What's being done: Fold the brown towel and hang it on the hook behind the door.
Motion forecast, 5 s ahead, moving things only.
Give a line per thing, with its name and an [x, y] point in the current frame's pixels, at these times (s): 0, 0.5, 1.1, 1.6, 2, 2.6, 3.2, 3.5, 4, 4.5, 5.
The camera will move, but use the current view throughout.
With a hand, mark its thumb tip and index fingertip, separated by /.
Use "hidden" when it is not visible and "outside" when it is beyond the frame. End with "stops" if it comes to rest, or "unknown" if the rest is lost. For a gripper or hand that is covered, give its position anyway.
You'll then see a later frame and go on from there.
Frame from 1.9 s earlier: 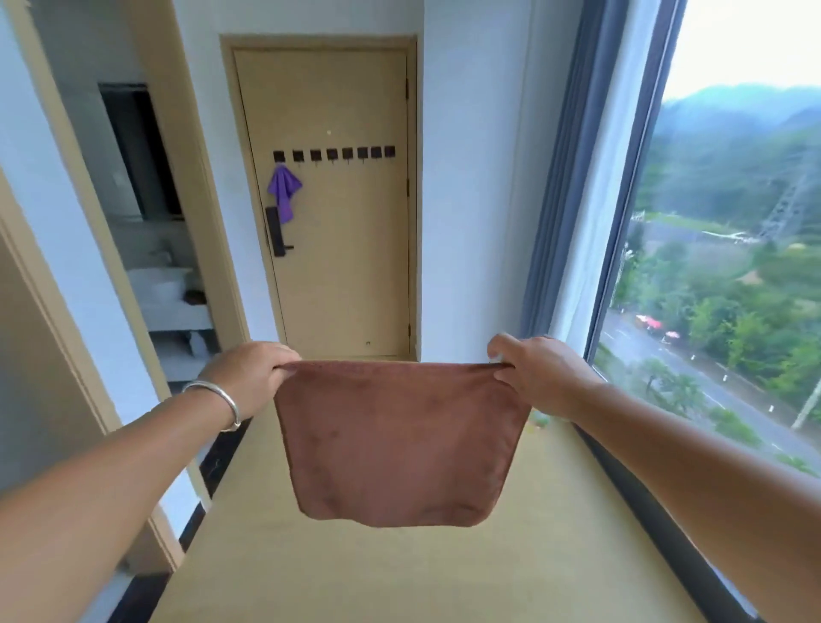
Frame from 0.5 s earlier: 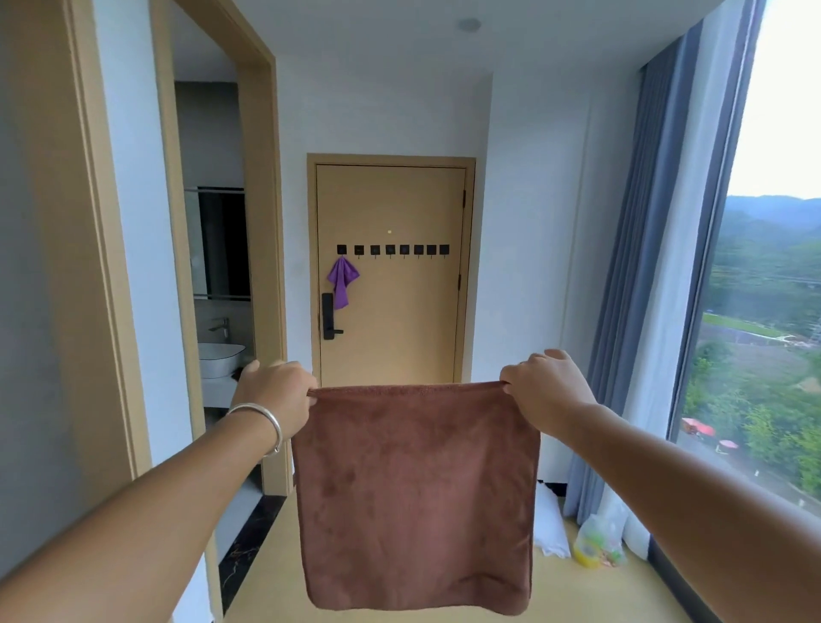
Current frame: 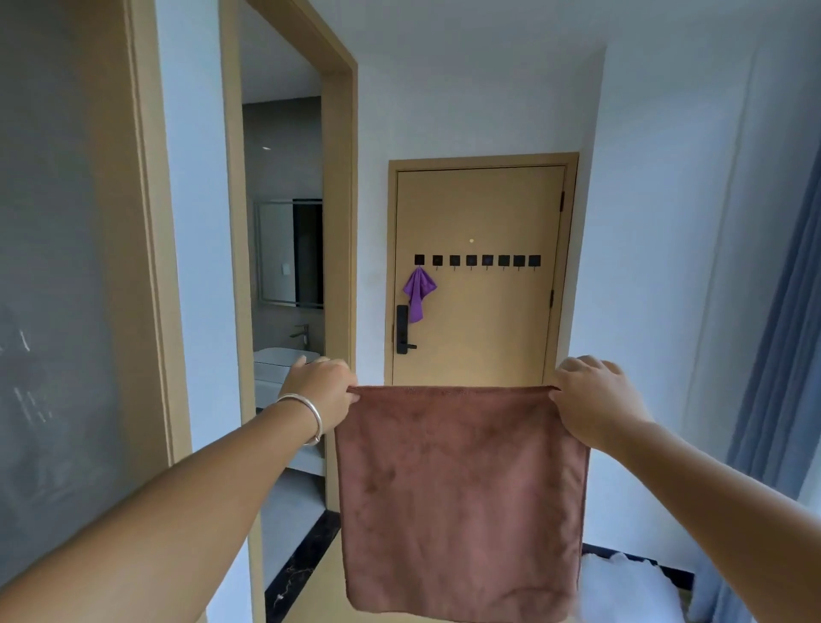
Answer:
brown towel: [462, 501] [445, 420] [429, 357] [440, 341] [443, 330] [427, 311] [429, 298] [433, 293] stops
left hand: [355, 390]/[346, 403] [376, 346]/[370, 355] [382, 318]/[377, 323] [399, 307]/[395, 311] [407, 304]/[405, 308] [400, 283]/[399, 286] [404, 276]/[408, 276] [420, 272]/[421, 272] [422, 269]/[430, 266] [427, 284]/[431, 281] [424, 283]/[429, 282]
right hand: [554, 385]/[557, 394] [514, 349]/[516, 354] [476, 316]/[478, 321] [475, 303]/[476, 305] [474, 300]/[475, 302] [456, 284]/[457, 286] [455, 276]/[452, 277] [454, 272]/[447, 274] [451, 267]/[444, 265] [442, 283]/[438, 276] [444, 291]/[441, 289]

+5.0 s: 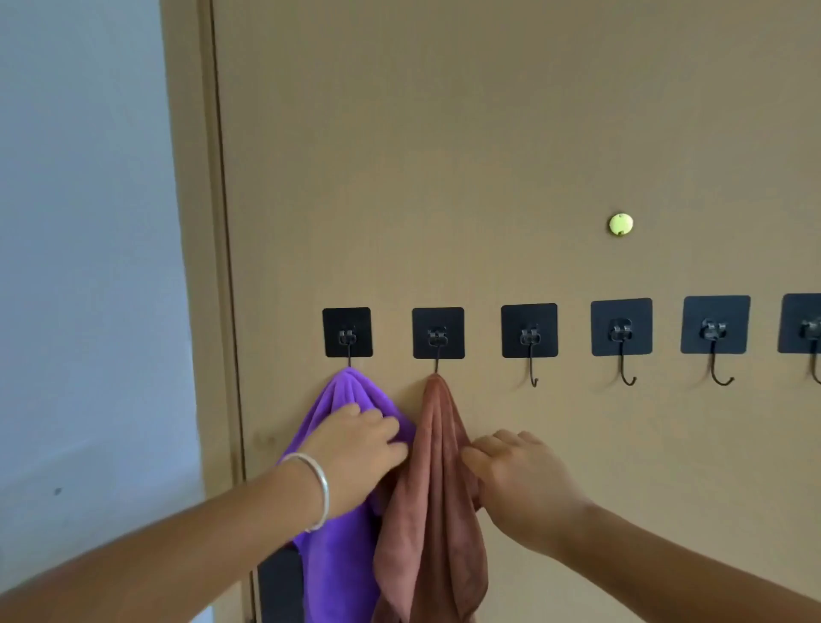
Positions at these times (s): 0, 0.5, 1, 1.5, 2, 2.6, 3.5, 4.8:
brown towel: [432, 514] [455, 433] hidden hidden hidden hidden hidden hidden
left hand: [376, 458]/[402, 444] [674, 415]/[672, 341] outside unknown
right hand: [486, 498]/[470, 481] [745, 434]/[734, 379] outside unknown

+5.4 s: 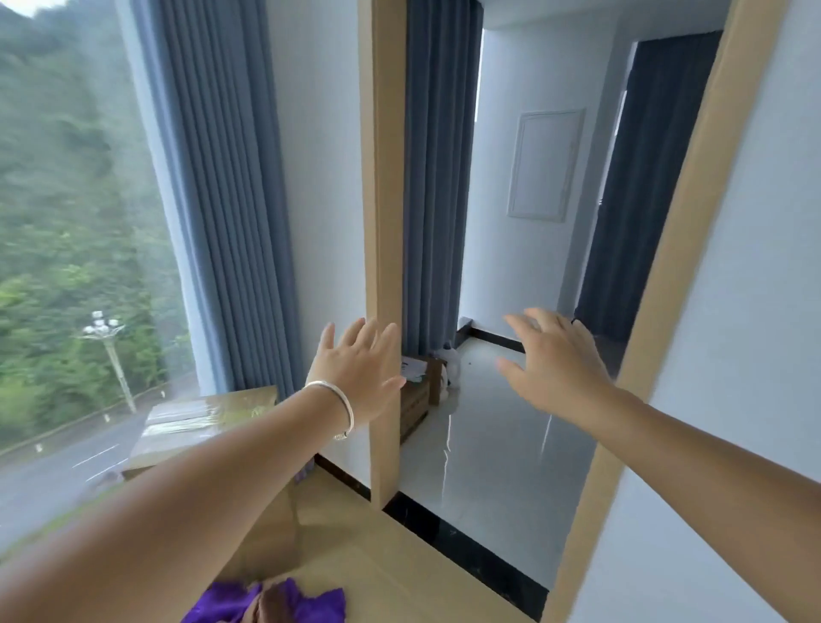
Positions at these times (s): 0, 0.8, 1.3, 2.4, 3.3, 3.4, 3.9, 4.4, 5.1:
left hand: [408, 372]/[397, 319] [199, 464]/[166, 439] outside outside outside outside outside outside outside
right hand: [501, 357]/[508, 320] [277, 411]/[270, 388] [271, 551]/[260, 536] outside outside outside outside outside outside

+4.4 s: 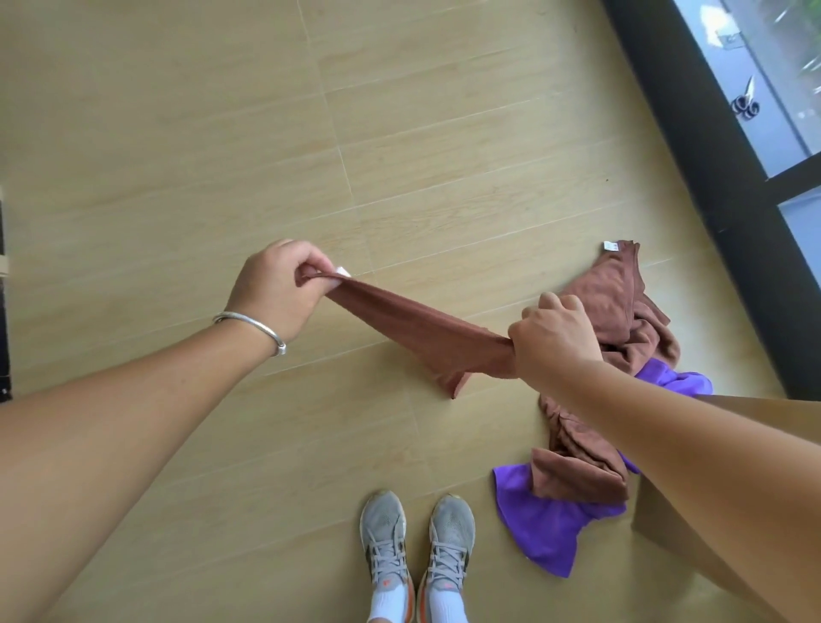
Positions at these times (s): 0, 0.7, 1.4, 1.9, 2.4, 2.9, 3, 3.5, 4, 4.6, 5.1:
brown towel with white tag: [436, 337] [323, 278] [206, 255] [334, 411] [371, 443] [380, 412] [382, 409] [389, 400] [386, 391] [367, 367] [367, 367]
left hand: [337, 280]/[334, 276] [143, 224]/[139, 221] outside [237, 536]/[235, 545] [299, 526]/[301, 529] [295, 400]/[298, 398] [294, 386]/[297, 385] [296, 356]/[297, 356] [299, 354]/[292, 348] [358, 412]/[349, 380] [336, 432]/[331, 406]
right hand: [514, 345]/[514, 350] [459, 214]/[458, 224] [412, 176]/[416, 186] [474, 437]/[479, 431] [484, 455]/[482, 455] [443, 346]/[442, 342] [439, 336]/[438, 331] [418, 309]/[414, 307] [413, 305]/[418, 298] [395, 385]/[387, 360] [412, 404]/[400, 384]

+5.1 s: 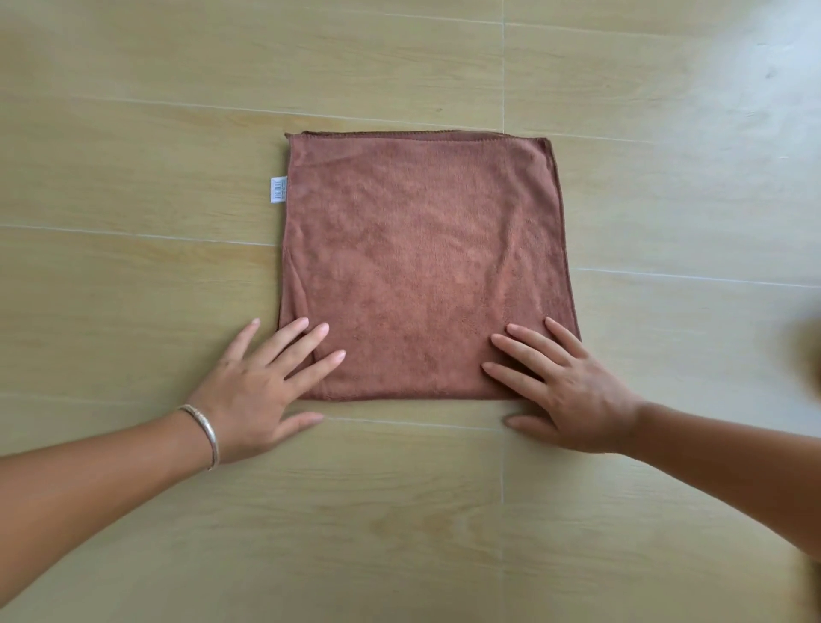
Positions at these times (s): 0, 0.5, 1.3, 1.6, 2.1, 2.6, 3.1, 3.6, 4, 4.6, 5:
brown towel with white tag: [423, 263] [423, 246] hidden hidden hidden hidden hidden hidden hidden hidden hidden
left hand: [320, 411]/[330, 354] [272, 380]/[292, 341] unknown
right hand: [506, 412]/[489, 362] [547, 353]/[545, 344] unknown

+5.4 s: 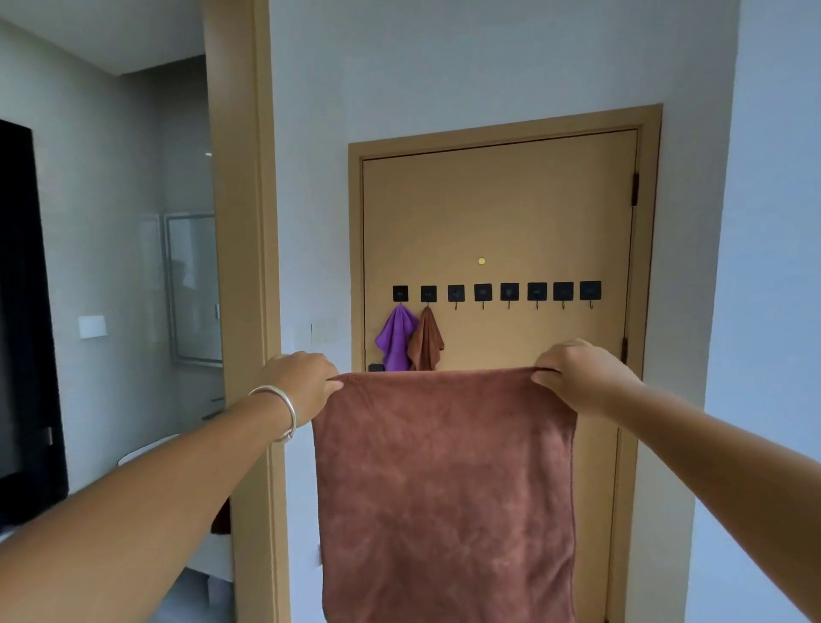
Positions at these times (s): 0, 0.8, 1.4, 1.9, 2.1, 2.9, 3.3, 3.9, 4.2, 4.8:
brown towel with white tag: [446, 498] [427, 379] [450, 347] [448, 332] [448, 333] [453, 345] [458, 350] [458, 350] hidden hidden
left hand: [339, 373]/[319, 396] [387, 330]/[383, 340] [406, 318]/[418, 319] [422, 301]/[440, 295] [427, 305]/[438, 301] [446, 333]/[440, 331] [478, 310]/[479, 298] [547, 323]/[555, 303] [574, 340]/[589, 315] [571, 401]/[617, 354]
right hand: [533, 366]/[534, 382] [486, 330]/[488, 340] [494, 317]/[480, 315] [479, 303]/[466, 295] [475, 306]/[468, 298] [466, 335]/[465, 331] [502, 315]/[504, 310] [569, 328]/[586, 312] [590, 345]/[615, 324] [539, 422]/[568, 392]

